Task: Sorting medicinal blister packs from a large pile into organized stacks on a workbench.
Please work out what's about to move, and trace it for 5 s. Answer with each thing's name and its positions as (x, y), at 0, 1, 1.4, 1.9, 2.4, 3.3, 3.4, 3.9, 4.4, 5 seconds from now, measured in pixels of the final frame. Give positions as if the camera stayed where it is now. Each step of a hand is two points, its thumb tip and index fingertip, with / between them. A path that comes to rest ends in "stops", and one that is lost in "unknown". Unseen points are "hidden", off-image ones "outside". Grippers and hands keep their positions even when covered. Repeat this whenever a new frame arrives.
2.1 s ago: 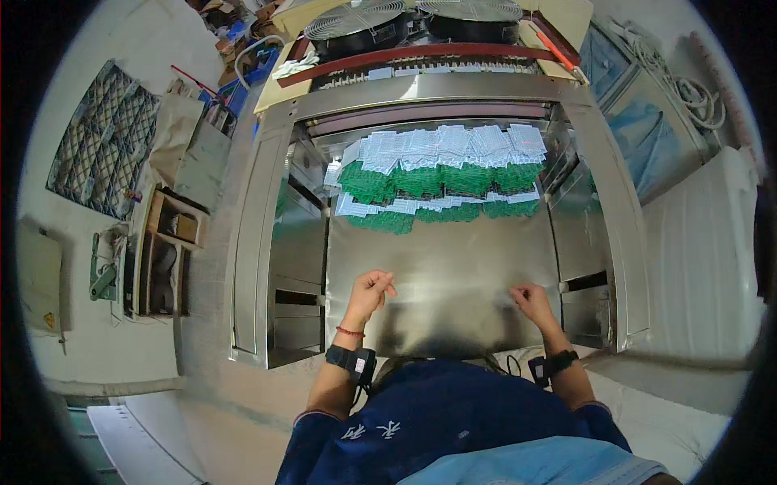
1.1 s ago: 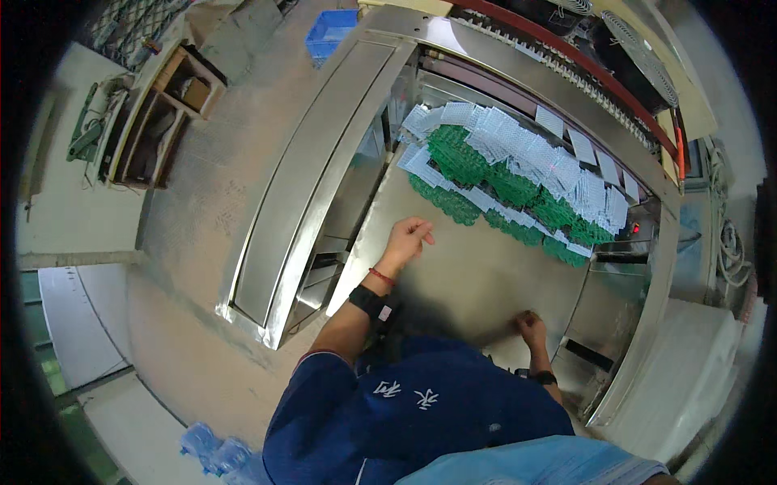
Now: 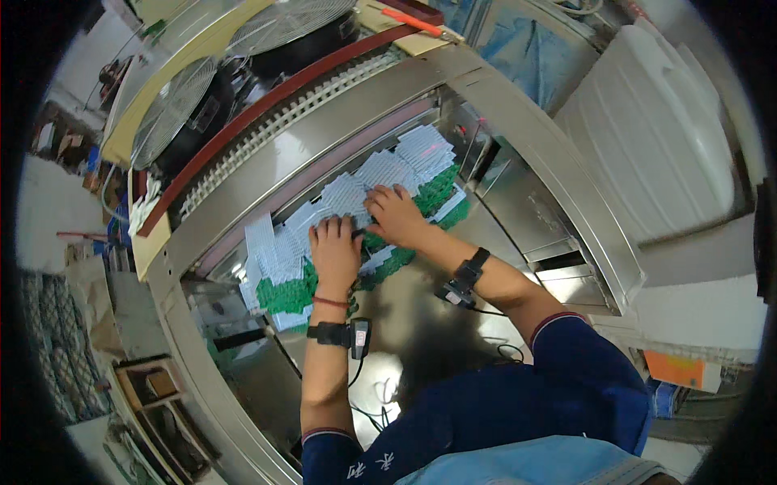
stack of pale blue blister packs: hidden (415, 142) (404, 155) (383, 178) (428, 207) (451, 316) (451, 314) (453, 316) (481, 330) (475, 340)
left hand: (356, 240)/(346, 220) (357, 281)/(351, 270) (382, 270)/(377, 258) (365, 231)/(342, 209) (365, 251)/(346, 223) (468, 353)/(457, 328) (467, 354)/(457, 329) (469, 357)/(464, 337) (467, 357)/(460, 343) (301, 356)/(300, 352)
right hand: (373, 223)/(371, 199) (404, 154)/(424, 145) (389, 164)/(403, 157) (367, 186)/(391, 176) (425, 234)/(440, 206) (470, 352)/(470, 328) (472, 349)/(476, 322) (479, 351)/(483, 325) (503, 357)/(509, 352) (460, 324)/(467, 311)

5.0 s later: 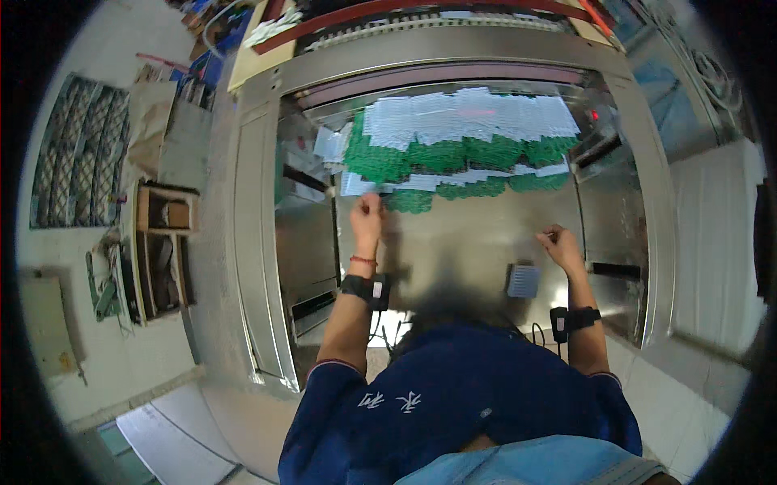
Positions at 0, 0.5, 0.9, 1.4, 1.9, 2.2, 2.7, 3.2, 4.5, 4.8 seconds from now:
fanned bunch of pale blue blister packs: (330, 144) (318, 140) (320, 139) (313, 140) (316, 136) (311, 156) (415, 249) (457, 267) (467, 266) (458, 269)
left hand: (377, 201)/(375, 198) (334, 164)/(313, 156) (334, 163)/(313, 147) (326, 163)/(323, 140) (327, 157)/(317, 146) (323, 179)/(310, 175) (408, 267)/(411, 273) (320, 182)/(327, 186) (325, 176)/(321, 168) (324, 183)/(320, 165)
right hand: (538, 241)/(545, 235) (507, 249)/(511, 241) (505, 256)/(511, 248) (502, 259)/(506, 252) (507, 261)/(511, 254) (512, 255)/(516, 250) (440, 246)/(429, 240) (473, 258)/(463, 250) (479, 257)/(473, 250) (471, 262)/(465, 253)

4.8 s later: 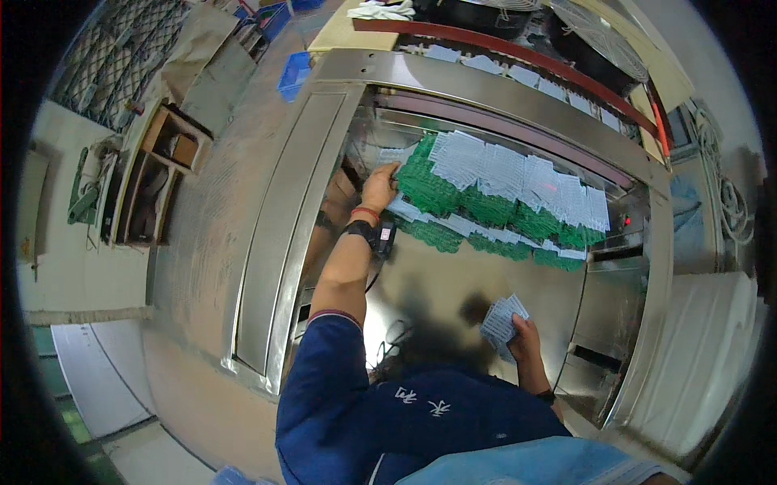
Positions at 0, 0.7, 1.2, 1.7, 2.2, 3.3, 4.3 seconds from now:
fanned bunch of pale blue blister packs: (503, 321) (479, 328) (487, 324) (504, 321) (514, 324) (520, 320) (544, 325)
bunch of pale blue blister packs: (391, 158) (380, 158) (386, 153) (407, 134) (423, 130) (458, 133) (471, 296)
left hand: (391, 186)/(396, 166) (375, 178)/(373, 165) (385, 167)/(381, 160) (404, 154)/(396, 144) (420, 147)/(412, 137) (449, 147)/(443, 143) (440, 301)/(462, 285)
right hand: (515, 318)/(507, 307) (490, 324)/(485, 315) (499, 320)/(493, 312) (514, 316)/(508, 310) (527, 319)/(519, 312) (532, 318)/(524, 310) (551, 322)/(549, 317)

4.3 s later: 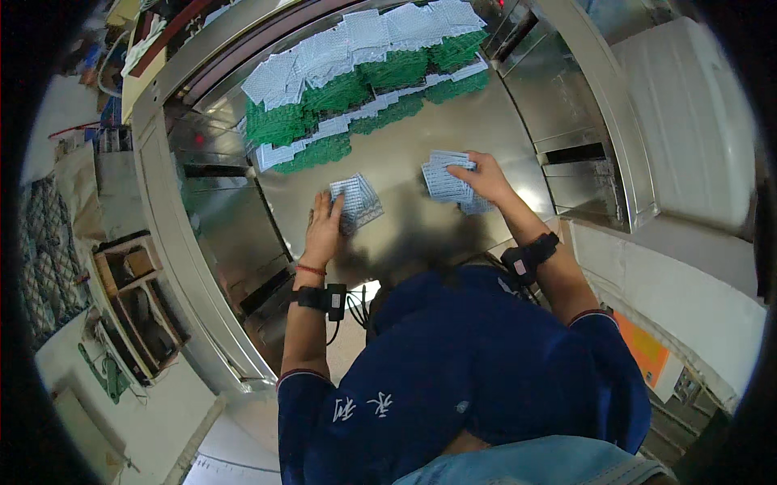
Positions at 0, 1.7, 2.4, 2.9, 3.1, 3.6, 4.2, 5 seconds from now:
bunch of pale blue blister packs: (354, 202) (361, 197) (357, 226) (356, 216) (361, 215) (362, 216) (357, 215) (360, 227)
left hand: (335, 227)/(339, 198) (363, 203)/(326, 196) (373, 242)/(336, 214) (371, 228)/(329, 218) (372, 232)/(337, 215) (375, 239)/(346, 222) (363, 236)/(350, 224) (356, 230)/(355, 214)
right hand: (454, 167)/(451, 163) (485, 193)/(486, 179) (463, 236)/(465, 225) (391, 259)/(386, 250) (372, 240)/(369, 238) (368, 223)/(375, 216) (367, 232)/(363, 221) (371, 227)/(369, 225)

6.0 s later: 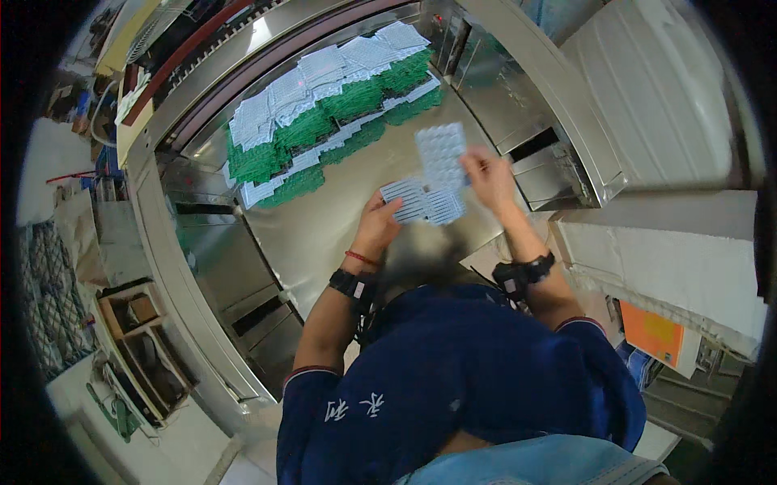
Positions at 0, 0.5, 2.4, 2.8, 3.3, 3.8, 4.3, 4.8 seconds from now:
stack of pale blue blister packs: (444, 207) (444, 207) (463, 200) (468, 202) (460, 208) stops
bunch of pale blue blister packs: (404, 200) (430, 201) hidden hidden hidden hidden hidden hidden
long pale blue blister pack: (442, 156) (587, 125) (591, 137) stops
left hand: (399, 201)/(405, 185) (427, 200)/(430, 188) (455, 200)/(437, 186) (404, 202)/(401, 192) (269, 258)/(275, 251) (209, 226)/(211, 221) (207, 190)/(210, 188) (201, 186)/(206, 183)
right hand: (463, 163)/(465, 156) (606, 135)/(611, 129) (462, 233)/(464, 190) (480, 232)/(480, 193) (499, 222)/(497, 208) (458, 223)/(451, 227) (398, 198)/(389, 203) (392, 196)/(381, 197)

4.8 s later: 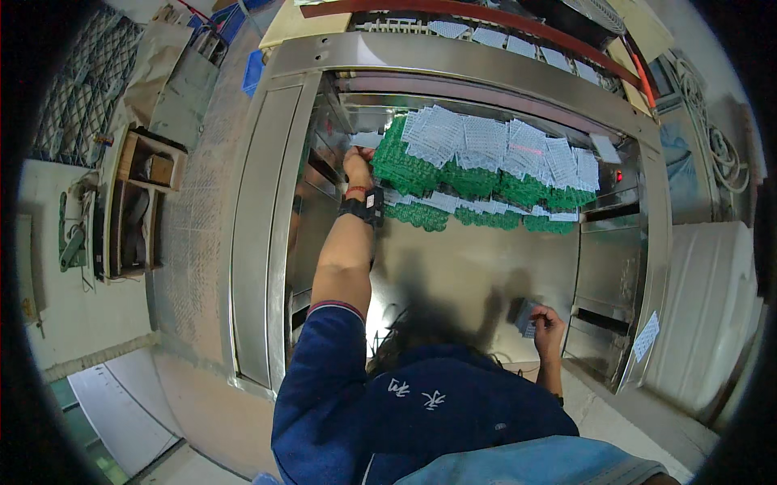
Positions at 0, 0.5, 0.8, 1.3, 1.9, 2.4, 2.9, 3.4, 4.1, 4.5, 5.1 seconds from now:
thin bunch of pale blue blister packs: (365, 142) (361, 147) (359, 149) (363, 147) (367, 201) (455, 259) (460, 273) (471, 266) (471, 268) stops
small bunch of pale blue blister packs: hidden hidden hidden hidden (352, 155) (352, 155) (352, 155) (358, 147) (358, 144) (361, 144) (348, 131)
left hand: (358, 147)/(366, 149) (367, 173)/(362, 170) (360, 171)/(354, 170) (361, 164)/(356, 157) (349, 224)/(351, 232) (354, 246)/(357, 240) (335, 172)/(333, 176) (351, 153)/(358, 156) (352, 155)/(354, 156) (348, 152)/(351, 151) (348, 138)/(348, 144)
right hand: (540, 318)/(535, 314) (534, 317)/(527, 315) (529, 315)/(523, 312) (523, 316)/(518, 312) (488, 301)/(483, 292) (443, 277)/(441, 277) (454, 284)/(454, 286) (469, 272)/(465, 271) (473, 274)/(470, 276) (475, 279)/(474, 280) (481, 277)/(480, 279)

